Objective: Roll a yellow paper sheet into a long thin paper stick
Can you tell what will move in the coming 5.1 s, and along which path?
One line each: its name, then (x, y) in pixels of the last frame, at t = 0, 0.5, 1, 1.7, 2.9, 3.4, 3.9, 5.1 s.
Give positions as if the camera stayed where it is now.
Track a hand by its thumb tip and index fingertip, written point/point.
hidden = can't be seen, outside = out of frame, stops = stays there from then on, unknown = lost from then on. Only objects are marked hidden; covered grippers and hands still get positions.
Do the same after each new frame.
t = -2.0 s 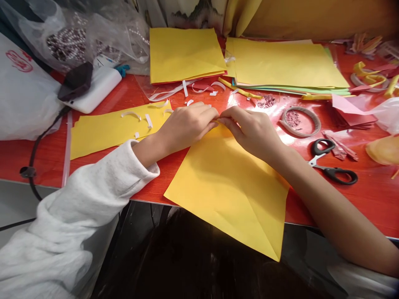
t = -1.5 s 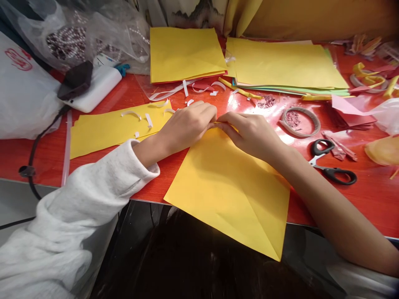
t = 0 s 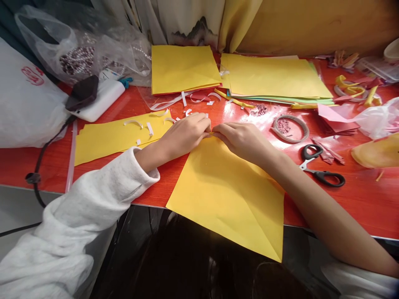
yellow paper sheet: (229, 191) (231, 191) (235, 184) (233, 183) (230, 169) (228, 172) (226, 174) (224, 175)
left hand: (210, 134)/(207, 134) (209, 134)/(207, 136) (208, 135)/(208, 136) (208, 135)/(209, 137) (206, 126)/(206, 129) stops

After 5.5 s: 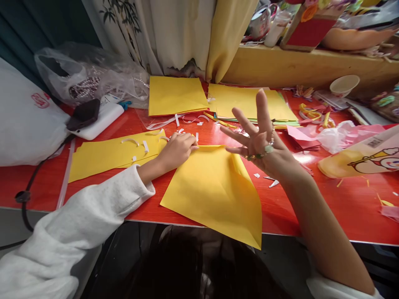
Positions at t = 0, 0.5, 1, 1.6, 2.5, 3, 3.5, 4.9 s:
yellow paper sheet: (214, 189) (213, 189) (210, 191) (210, 189) (212, 220) (203, 213) (199, 214) (198, 188)
left hand: (197, 146)/(194, 148) (197, 146)/(195, 148) (196, 146)/(195, 148) (196, 147)/(195, 148) (222, 159)/(222, 164) (221, 151)/(222, 157) (222, 162)/(220, 167) (203, 139)/(203, 143)
right hand: (246, 133)/(261, 90) (219, 153)/(240, 104) (238, 136)/(240, 108) (266, 123)/(309, 73) (240, 126)/(267, 85) (203, 103)/(226, 66) unknown

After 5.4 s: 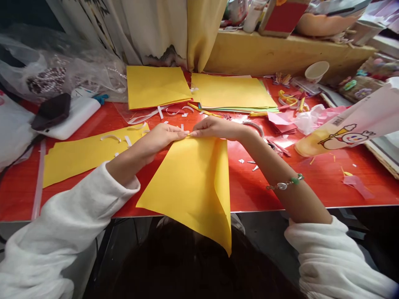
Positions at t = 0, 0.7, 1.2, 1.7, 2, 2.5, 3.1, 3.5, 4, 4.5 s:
yellow paper sheet: (191, 186) (195, 191) (194, 193) (195, 193) (195, 193) (194, 194) stops
left hand: (195, 138)/(191, 143) (190, 136)/(183, 146) (190, 133)/(186, 142) (191, 135)/(189, 139) (191, 134)/(188, 141) (188, 132)/(185, 140) (190, 129)/(183, 140) (189, 133)/(182, 143) stops
right hand: (191, 139)/(200, 144) (192, 143)/(194, 147) (191, 138)/(197, 144) (190, 130)/(200, 140) (190, 131)/(195, 138) (190, 135)/(191, 142) stops

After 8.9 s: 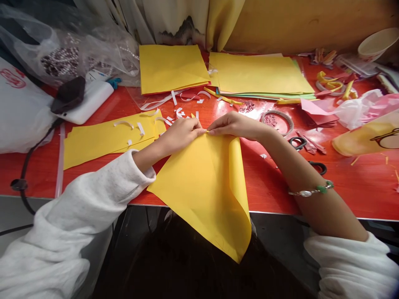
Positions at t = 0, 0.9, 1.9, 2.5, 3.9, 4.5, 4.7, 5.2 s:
yellow paper sheet: (206, 188) (206, 189) (209, 183) (211, 180) (213, 178) (215, 178) (213, 176) (210, 177)
right hand: (210, 134)/(206, 137) (210, 136)/(207, 138) (210, 135)/(210, 137) (210, 133)/(211, 135) (216, 133)/(214, 135) stops

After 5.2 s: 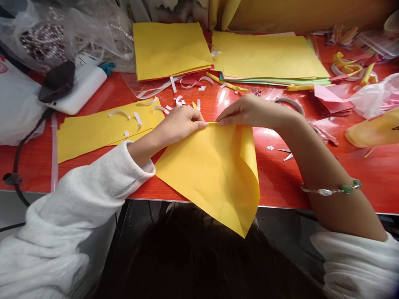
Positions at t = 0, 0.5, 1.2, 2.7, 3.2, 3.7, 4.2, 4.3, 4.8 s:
left hand: (208, 125)/(201, 131) (211, 126)/(203, 132) (210, 129)/(204, 133) (206, 134)/(201, 137) stops
right hand: (219, 124)/(218, 127) (220, 125)/(218, 128) (220, 124)/(215, 128) (216, 127)/(210, 133) stops

